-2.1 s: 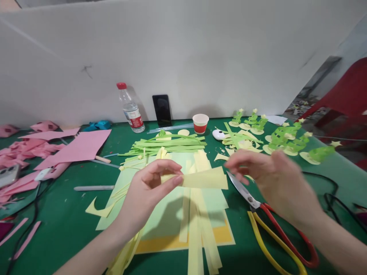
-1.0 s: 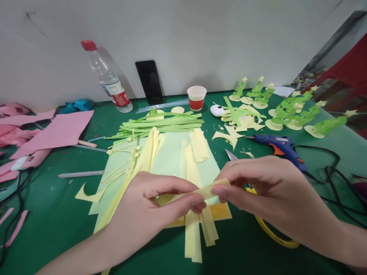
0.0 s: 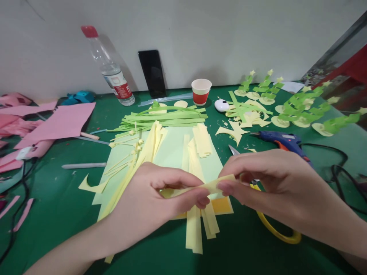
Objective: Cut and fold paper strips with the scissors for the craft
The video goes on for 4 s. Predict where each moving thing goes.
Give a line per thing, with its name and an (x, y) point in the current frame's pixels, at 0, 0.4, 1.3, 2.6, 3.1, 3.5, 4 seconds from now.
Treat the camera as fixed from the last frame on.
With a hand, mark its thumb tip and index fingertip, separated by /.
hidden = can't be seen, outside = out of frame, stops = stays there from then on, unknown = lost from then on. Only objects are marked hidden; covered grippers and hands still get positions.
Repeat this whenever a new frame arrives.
pale yellow paper strip: (208, 187) (209, 183) (216, 190) (231, 200) (205, 175) (206, 179) (217, 183)
left hand: (207, 193)/(212, 208) (200, 187)/(201, 197) (194, 190)/(195, 203) (193, 166)/(186, 192) (194, 171)/(201, 179) (200, 183)/(207, 190) (183, 162)/(189, 169)
right hand: (214, 185)/(220, 203) (220, 181)/(232, 202) (222, 197)/(221, 198) (211, 186)/(219, 216) (204, 184)/(197, 194) (212, 180)/(209, 189) (224, 185)/(222, 199)

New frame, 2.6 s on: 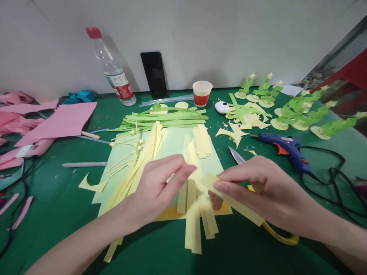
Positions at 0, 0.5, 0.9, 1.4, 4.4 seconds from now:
pale yellow paper strip: (231, 199) (206, 174) (206, 179) (217, 182) (195, 172)
left hand: (194, 166)/(186, 191) (194, 171)/(202, 179) (201, 182)/(207, 190) (184, 162)/(190, 168) (198, 161)/(213, 178)
right hand: (212, 185)/(219, 215) (205, 184)/(197, 193) (213, 180)/(210, 188) (224, 185)/(222, 197) (271, 192)/(265, 170)

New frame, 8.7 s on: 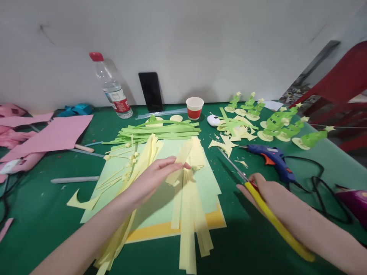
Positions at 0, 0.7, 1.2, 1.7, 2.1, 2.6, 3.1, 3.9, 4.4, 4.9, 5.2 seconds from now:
scissors with red and yellow handles: (248, 184) (249, 194) stops
pale yellow paper strip: (179, 167) (197, 152) hidden hidden hidden hidden hidden hidden hidden hidden hidden
pale yellow paper strip: hidden hidden hidden (198, 209) (197, 211) (201, 206) (187, 217) (204, 171) (208, 188) (210, 179) (211, 181)
left hand: (183, 163)/(188, 171) (197, 145)/(191, 155) (193, 175)/(190, 165) (193, 198)/(202, 199) (190, 194)/(195, 196) (188, 194)/(194, 200) (188, 193)/(201, 201) (190, 186)/(185, 190) (195, 198)/(197, 211) (180, 188)/(190, 193) (172, 182)/(183, 189)
right hand: (245, 181)/(252, 196) (257, 205)/(260, 201) unknown

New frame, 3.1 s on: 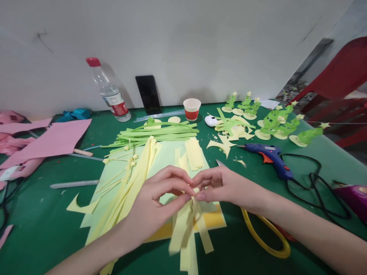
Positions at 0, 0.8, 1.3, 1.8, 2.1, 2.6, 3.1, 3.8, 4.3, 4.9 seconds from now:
pale yellow paper strip: (186, 217) (201, 171) (206, 187) (207, 179) (208, 181) (208, 181) (208, 181) (209, 181) (201, 185) (205, 197)
left hand: (187, 193)/(199, 201) (188, 186)/(183, 190) (193, 199)/(195, 211) (178, 189)/(188, 193) (171, 183)/(181, 189) (170, 186)/(182, 190) (172, 187)/(182, 190) (171, 188)/(181, 190) (170, 185)/(178, 192) (181, 193)/(186, 198)
right hand: (191, 202)/(190, 195) (193, 198)/(193, 188) (203, 183)/(209, 183) (213, 178)/(222, 184) (216, 175)/(229, 194) (215, 183)/(232, 197) (218, 181)/(230, 195) (221, 180)/(230, 196) (218, 186)/(230, 203) (211, 209)/(214, 210)

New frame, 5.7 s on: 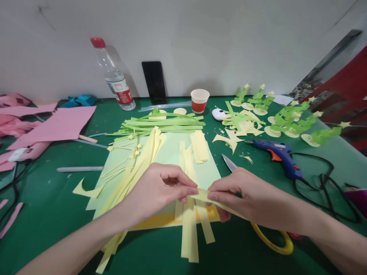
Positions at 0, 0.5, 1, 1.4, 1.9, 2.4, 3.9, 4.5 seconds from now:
pale yellow paper strip: (211, 198) (226, 208) (226, 211) (224, 203) (212, 196) (202, 188) (203, 196) (195, 194)
left hand: (198, 190)/(195, 198) (193, 184)/(181, 202) (194, 185)/(185, 204) (192, 175)/(192, 185) (189, 172)/(193, 170) (196, 190)/(200, 197) (201, 200)/(202, 206) (211, 197)/(215, 193)
right hand: (208, 196)/(229, 222) (204, 200)/(224, 231) (203, 204)/(222, 231) (206, 188)/(215, 221) (208, 185)/(202, 208) (207, 186)/(203, 184) (210, 195)/(209, 206) (210, 180)/(211, 193)

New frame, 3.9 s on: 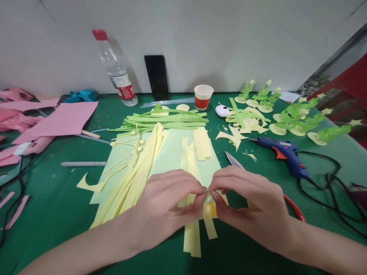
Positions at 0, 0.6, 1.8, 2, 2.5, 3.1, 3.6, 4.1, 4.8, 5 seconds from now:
scissors with red and yellow handles: (239, 166) (239, 166) (239, 166) (239, 166) (254, 186) (273, 172) (244, 186) (243, 186) (242, 188) (241, 185)
pale yellow paper strip: (208, 192) (199, 190) (207, 174) (210, 178) (203, 171) (183, 152) (169, 143) (172, 142) (176, 145) (181, 149)
left hand: (206, 196)/(207, 202) (216, 193)/(220, 189) (207, 178)/(208, 203) (210, 185)/(204, 212) (202, 176)/(199, 197) (188, 154)/(188, 172) (177, 143)/(177, 155) (177, 145)/(176, 158) (179, 150)/(172, 165) (182, 154)/(175, 171)
right hand: (215, 191)/(214, 202) (215, 176)/(216, 189) (220, 160)/(221, 167) (228, 163)/(227, 169) (267, 211)/(255, 183) (257, 185)/(242, 180) (245, 212)/(232, 232) (242, 209)/(230, 248) (234, 196)/(228, 245) (241, 197)/(226, 240)

